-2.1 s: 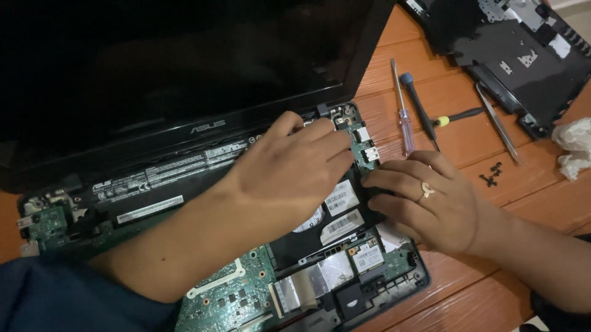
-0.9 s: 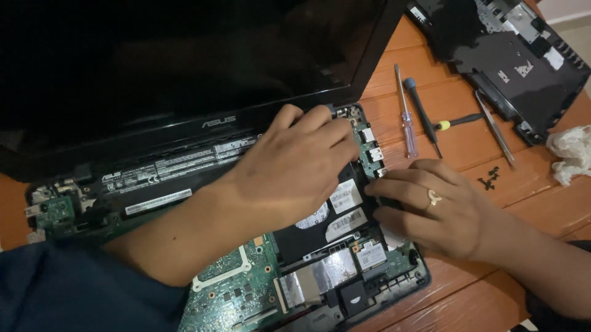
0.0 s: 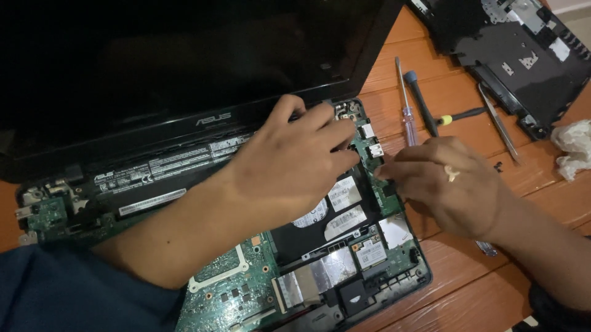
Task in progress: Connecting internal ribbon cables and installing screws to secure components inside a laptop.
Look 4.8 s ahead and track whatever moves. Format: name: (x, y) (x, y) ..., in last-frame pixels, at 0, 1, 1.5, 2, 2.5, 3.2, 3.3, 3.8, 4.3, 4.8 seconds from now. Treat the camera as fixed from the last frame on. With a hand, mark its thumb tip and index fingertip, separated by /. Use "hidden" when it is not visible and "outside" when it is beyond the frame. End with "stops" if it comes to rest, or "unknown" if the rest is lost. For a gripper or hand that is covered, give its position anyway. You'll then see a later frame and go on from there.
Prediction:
thin black antenna wire with gold connector: (377, 205) (383, 235) (408, 221) (403, 226) (400, 215) (400, 216) (400, 225) (391, 219) (382, 216) (355, 234)
left hand: (325, 162)/(338, 167) (340, 179)/(348, 155) (328, 181)/(354, 191) (329, 195)/(355, 200) (314, 190)/(353, 205) (320, 208)/(361, 200) (321, 202)/(363, 201) (337, 208)/(359, 208) (337, 215)/(362, 202) (346, 230)/(370, 213)
right hand: (407, 178)/(396, 189) (390, 230)/(389, 226) (401, 217)/(394, 210) (395, 222)/(389, 212) (398, 220)/(393, 216) (392, 217)/(399, 210) (390, 227)/(397, 214) (386, 229)/(386, 218) (381, 223)/(380, 218) (372, 228)/(383, 217)

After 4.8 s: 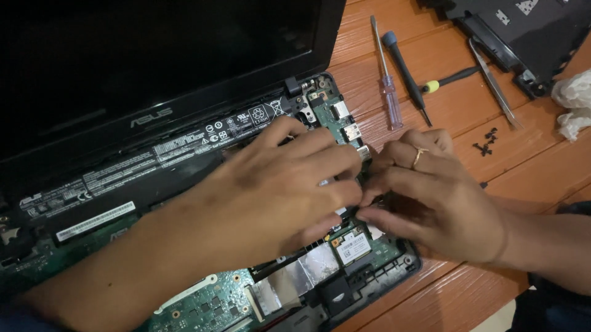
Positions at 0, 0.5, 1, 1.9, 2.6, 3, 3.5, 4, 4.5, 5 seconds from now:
thin black antenna wire with gold connector: (338, 227) (344, 240) (343, 245) (357, 218) (354, 217) (353, 224) (356, 229) (356, 230) (355, 233) (352, 233)
left hand: (327, 224)/(352, 204) (317, 234)/(324, 244) (311, 240)/(324, 250) (333, 245)/(331, 243) (331, 245)/(329, 241) (337, 251)/(336, 242) (339, 252)/(339, 245) (341, 250)/(345, 240) (346, 248)/(340, 249) (343, 245)/(335, 248)
right hand: (355, 221)/(366, 207) (367, 234)/(363, 211) (377, 219)/(370, 207) (373, 221)/(357, 229) (375, 223)/(356, 223) (384, 236)/(358, 225) (378, 245)/(362, 228) (380, 239)/(361, 228) (385, 235)/(356, 227) (380, 238)/(361, 228)

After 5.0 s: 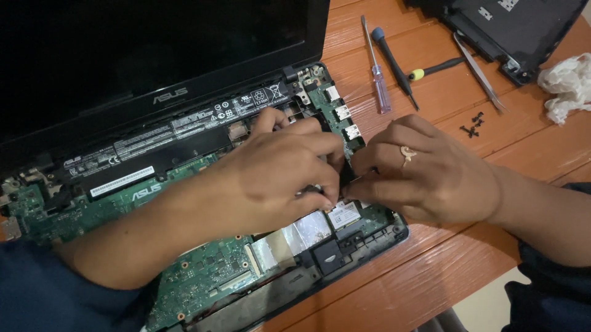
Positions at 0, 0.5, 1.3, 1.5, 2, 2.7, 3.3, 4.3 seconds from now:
thin black antenna wire with gold connector: (341, 196) (334, 203) (330, 205) (332, 206) (333, 203) (336, 199) (333, 194) (328, 205)
right hand: (365, 200)/(349, 192) (350, 205)/(335, 204) (351, 212)/(329, 205) (351, 212)/(335, 207) (376, 201)/(342, 200) (373, 204)/(345, 195) (349, 190)/(343, 188) (340, 203)/(327, 205)

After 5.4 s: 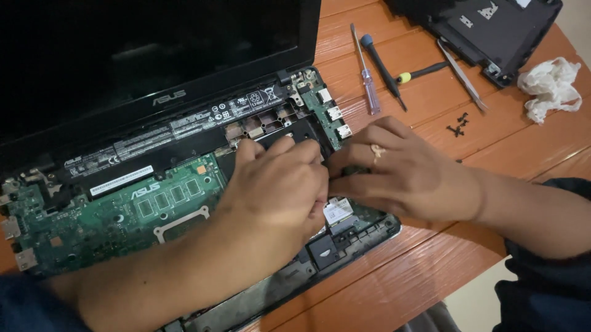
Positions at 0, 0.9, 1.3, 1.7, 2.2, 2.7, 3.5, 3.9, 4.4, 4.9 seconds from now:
thin black antenna wire with gold connector: (328, 192) (319, 200) (315, 201) (310, 204) (310, 204) (312, 204) (309, 202) (312, 200) (310, 201) (325, 200)
left hand: (314, 212)/(315, 216) (317, 210)/(312, 206) (305, 202)/(307, 223) (281, 200)/(292, 225) (282, 210)/(270, 219) (291, 206)/(277, 222) (279, 209)/(260, 211) (290, 213)/(286, 219) (280, 209)/(277, 217) (319, 203)/(312, 219)
right hand: (343, 193)/(331, 190) (328, 205)/(329, 196) (326, 197)/(330, 199) (331, 190)/(335, 197) (326, 197)/(331, 202) (326, 198)/(339, 204) (337, 186)/(351, 201) (329, 192)/(339, 195) (326, 193)/(344, 206) (330, 196)/(329, 195)

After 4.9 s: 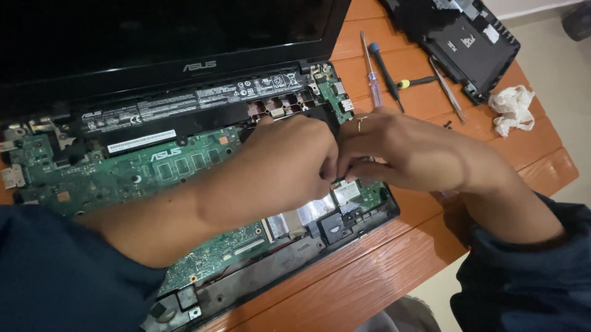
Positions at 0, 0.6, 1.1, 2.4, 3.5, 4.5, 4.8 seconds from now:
left hand: (331, 183)/(325, 197) (330, 182)/(326, 202) (329, 185)/(338, 191) (378, 124)/(373, 119) (340, 168)/(348, 168) (365, 172)/(373, 157) (356, 161)/(380, 108)
right hand: (343, 176)/(341, 176) (346, 178)/(340, 174) (345, 175)/(337, 177) (355, 118)/(350, 105) (338, 165)/(339, 160) (362, 159)/(340, 178) (475, 93)/(367, 133)

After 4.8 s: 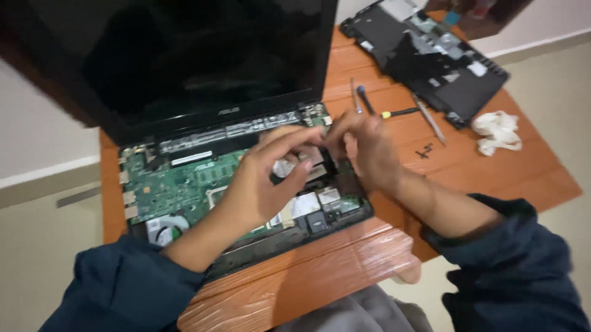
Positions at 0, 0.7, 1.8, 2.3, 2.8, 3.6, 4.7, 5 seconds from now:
left hand: (307, 161)/(321, 130) (321, 166)/(320, 119) (338, 245)/(330, 198) (333, 269)/(341, 231) (328, 252)/(337, 217) (309, 247)/(328, 206) (322, 277)/(338, 238) (322, 281)/(337, 239)
right hand: (376, 120)/(329, 148) (376, 128)/(382, 76) unknown

